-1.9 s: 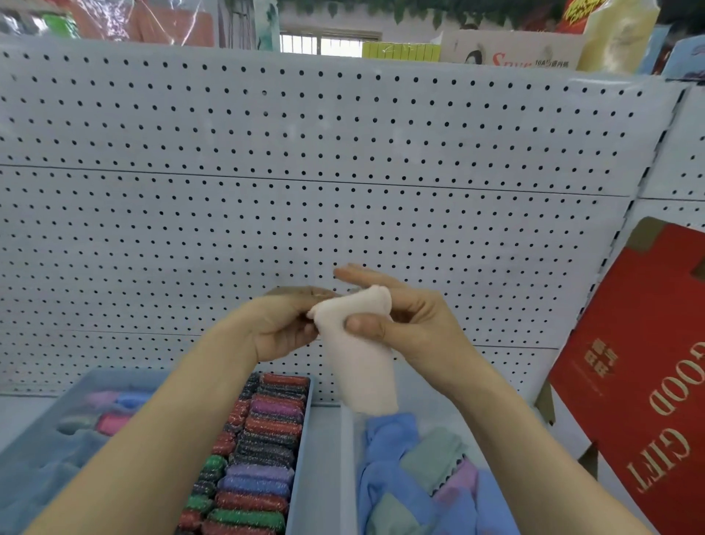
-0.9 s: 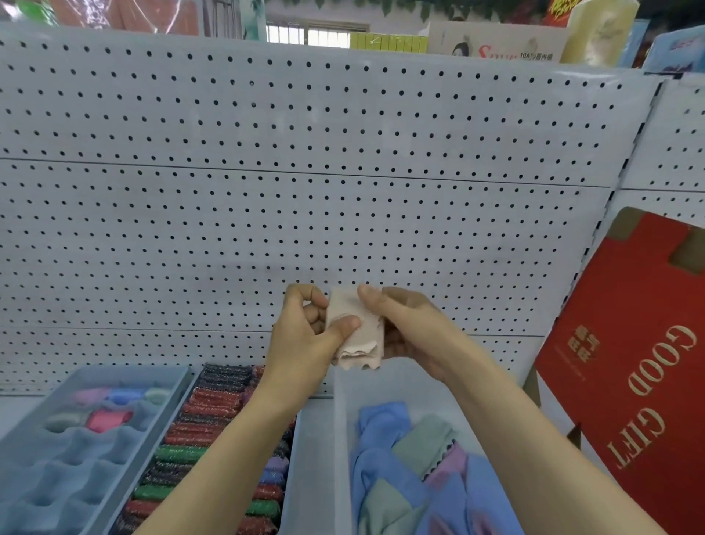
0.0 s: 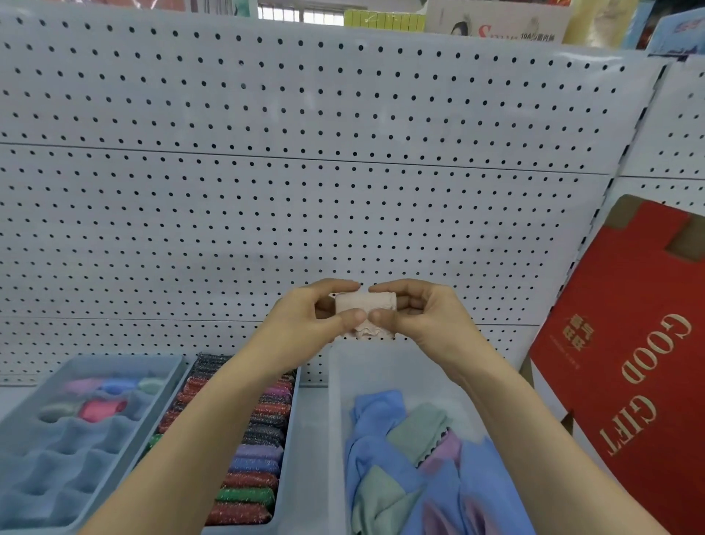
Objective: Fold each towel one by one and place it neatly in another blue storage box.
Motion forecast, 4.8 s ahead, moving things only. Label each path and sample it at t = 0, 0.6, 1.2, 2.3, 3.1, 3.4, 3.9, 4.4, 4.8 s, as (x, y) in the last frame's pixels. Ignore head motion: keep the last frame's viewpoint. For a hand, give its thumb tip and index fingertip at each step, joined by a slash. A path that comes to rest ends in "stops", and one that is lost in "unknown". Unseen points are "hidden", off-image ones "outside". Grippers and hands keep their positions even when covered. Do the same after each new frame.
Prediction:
cream towel: (366, 309) (366, 329) (383, 309) (81, 390) (119, 407) (126, 408) (117, 406) (121, 407) (125, 409)
left hand: (361, 311)/(363, 286) (362, 307)/(358, 303) (373, 291)/(368, 293) (21, 401)/(20, 399) (8, 414)/(17, 410) (9, 412)/(16, 409) (7, 412)/(14, 409) (153, 357)/(133, 337) (352, 407)/(351, 395)
right hand: (372, 318)/(372, 294) (375, 316)/(374, 312) (384, 303)/(376, 290) (88, 404)/(95, 390) (135, 409)/(135, 404) (136, 412)/(133, 403) (127, 408)/(133, 414) (206, 338)/(207, 338) (421, 403)/(439, 414)

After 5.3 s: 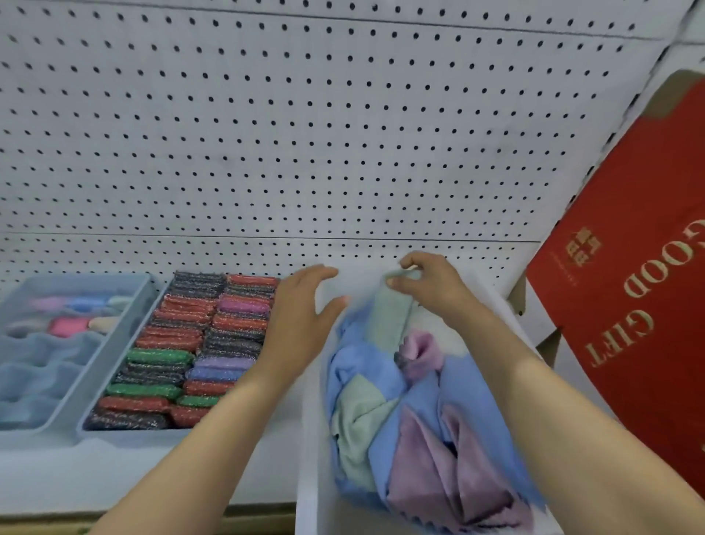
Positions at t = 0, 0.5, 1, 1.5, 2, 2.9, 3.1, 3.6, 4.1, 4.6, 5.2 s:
pale green towel: (390, 312) (352, 265) (308, 239) (297, 235) (308, 176) (291, 202) (288, 181) (304, 204) (313, 223) (319, 211) (78, 256)
left hand: (345, 299)/(336, 272) (374, 188)/(368, 186) (297, 158)/(284, 147) (290, 210)/(299, 196) (295, 190)/(286, 203) (290, 207)/(271, 190) (295, 211)/(287, 181) (303, 214)/(309, 196) (309, 197)/(302, 201) (307, 192)/(307, 197) (82, 245)/(88, 222)
right hand: (387, 281)/(399, 271) (366, 211)/(388, 163) (308, 235)/(307, 240) (270, 213)/(266, 196) (308, 153)/(311, 146) (305, 215)/(327, 180) (308, 218)/(320, 137) (319, 211)/(315, 202) (322, 216)/(328, 207) (325, 196)/(320, 193) (98, 261)/(111, 252)

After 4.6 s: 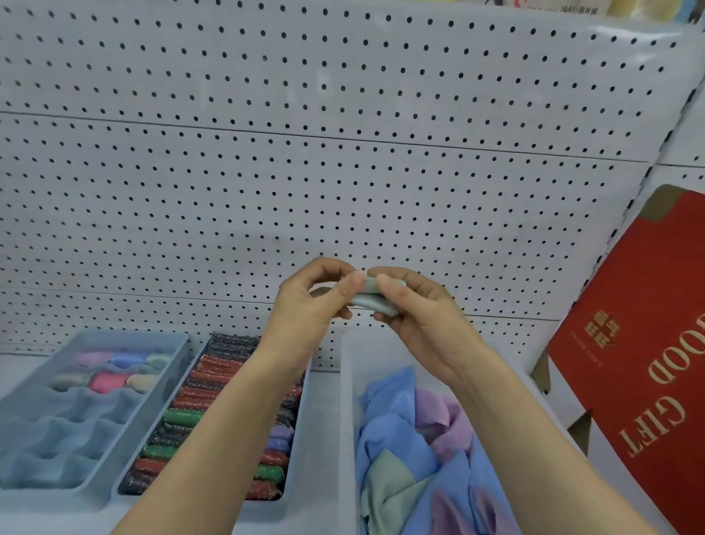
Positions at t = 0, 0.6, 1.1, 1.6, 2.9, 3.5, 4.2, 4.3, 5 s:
pale green towel: (374, 296) (175, 321) (45, 384) (52, 408) hidden (50, 409) stops
pink towel: (443, 422) (443, 422) (443, 422) (443, 422) (443, 422) (422, 359) (381, 349) (375, 352) (381, 320)
left hand: (360, 277)/(358, 280) (157, 311)/(166, 291) (26, 395)/(35, 391) (25, 395)/(35, 385) (367, 393)/(362, 380) (399, 338)/(392, 327) (381, 287)/(380, 282) (379, 284)/(380, 280) (357, 256)/(350, 253)
right hand: (375, 281)/(369, 276) (167, 325)/(177, 317) (37, 395)/(43, 380) (56, 402)/(60, 394) (421, 399)/(429, 383) (430, 332)/(426, 332) (381, 318)/(405, 295) (366, 328)/(384, 304) (418, 275)/(422, 261)

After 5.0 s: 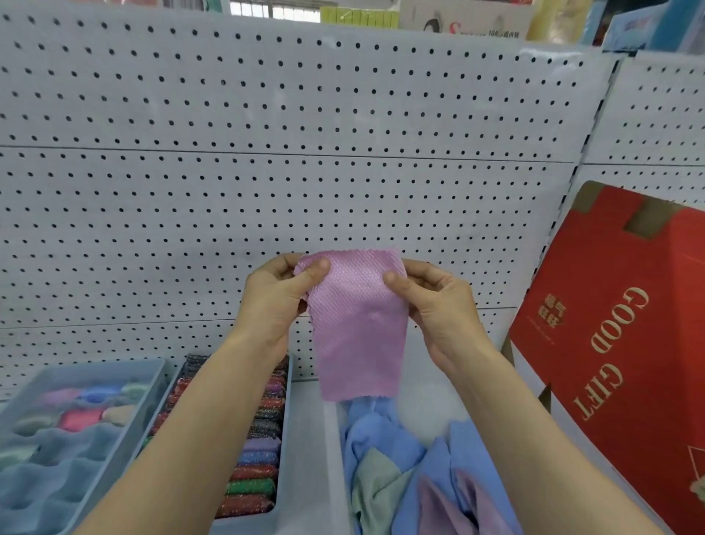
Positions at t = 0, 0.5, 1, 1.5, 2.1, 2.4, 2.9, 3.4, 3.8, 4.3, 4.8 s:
pink towel: (356, 323) (351, 330) (338, 304) (362, 339) (337, 303) (314, 322) (325, 334) (340, 287) (342, 289) (347, 284) (338, 292)
left hand: (328, 266)/(321, 263) (317, 256)/(319, 254) (293, 244)/(298, 236) (340, 251)/(337, 242) (326, 237)/(319, 234) (307, 236)/(299, 234) (301, 276)/(298, 282) (328, 285)/(312, 282) (333, 294)/(324, 283) (336, 301)/(334, 292) (331, 294)/(328, 293)
right hand: (386, 278)/(389, 265) (385, 266)/(394, 257) (391, 257)/(393, 250) (342, 260)/(341, 249) (343, 248)/(339, 236) (320, 323)/(312, 323) (309, 314)/(302, 293) (340, 241)/(335, 244) (344, 241)/(337, 246) (352, 233)/(343, 239) (338, 250)/(332, 260)

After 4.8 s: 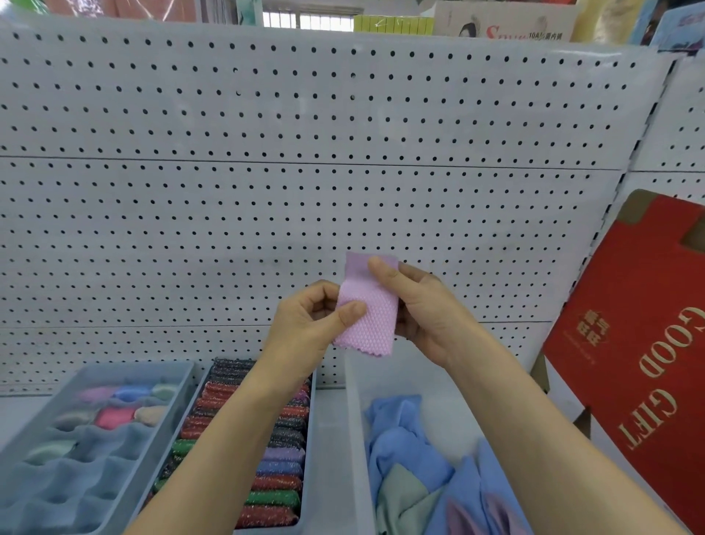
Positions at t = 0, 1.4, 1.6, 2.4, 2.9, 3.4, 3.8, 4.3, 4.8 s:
pink towel: (368, 306) (379, 315) (362, 318) (105, 399) (92, 444) (82, 446) (96, 449) stops
blue towel: (407, 453) (407, 453) (407, 453) (407, 453) (407, 453) (407, 453) (407, 453) (407, 453) (425, 438)
left hand: (362, 309)/(358, 307) (367, 305)/(366, 294) (357, 301)/(352, 301) (26, 400)/(25, 398) (28, 431)/(31, 430) (23, 429)/(22, 427) (100, 386)/(85, 374) (375, 411)/(366, 394) (430, 389)/(429, 347)
right hand: (370, 263)/(363, 272) (387, 312)/(378, 295) (371, 311)/(360, 297) (99, 407)/(117, 391) (105, 443)/(98, 446) (87, 445)/(89, 454) (147, 375)/(162, 364) (411, 434)/(436, 443) (420, 406)/(413, 377)

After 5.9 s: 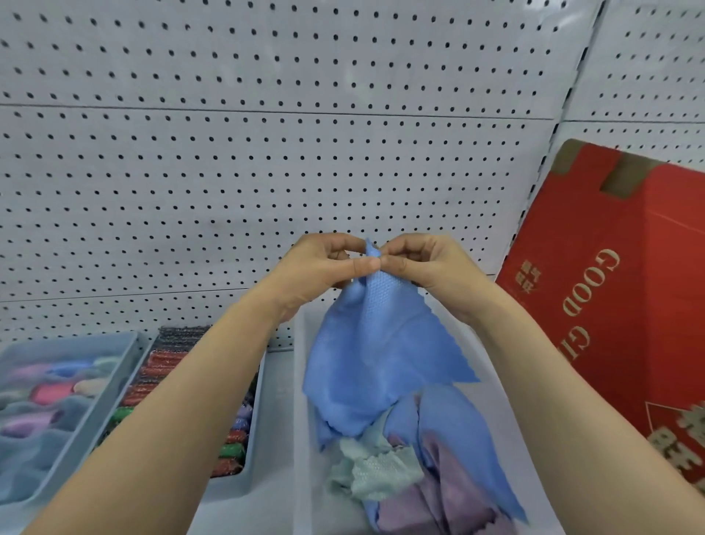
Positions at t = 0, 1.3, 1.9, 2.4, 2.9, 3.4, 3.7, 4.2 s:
blue towel: (377, 347) (356, 275) (341, 238) (309, 273) (332, 239) (310, 296) (312, 279) (299, 266)
left hand: (378, 264)/(376, 255) (322, 151)/(311, 147) (300, 193)/(308, 203) (277, 179)/(279, 180) (282, 174)/(286, 166) (316, 196)/(326, 194) (289, 147)/(312, 169) (297, 180)/(284, 177)
right hand: (379, 263)/(375, 265) (382, 180)/(392, 166) (358, 172)/(358, 166) (365, 214)/(364, 205) (365, 200)/(366, 195) (323, 215)/(319, 200) (325, 203)/(316, 193) (294, 290)/(299, 274)

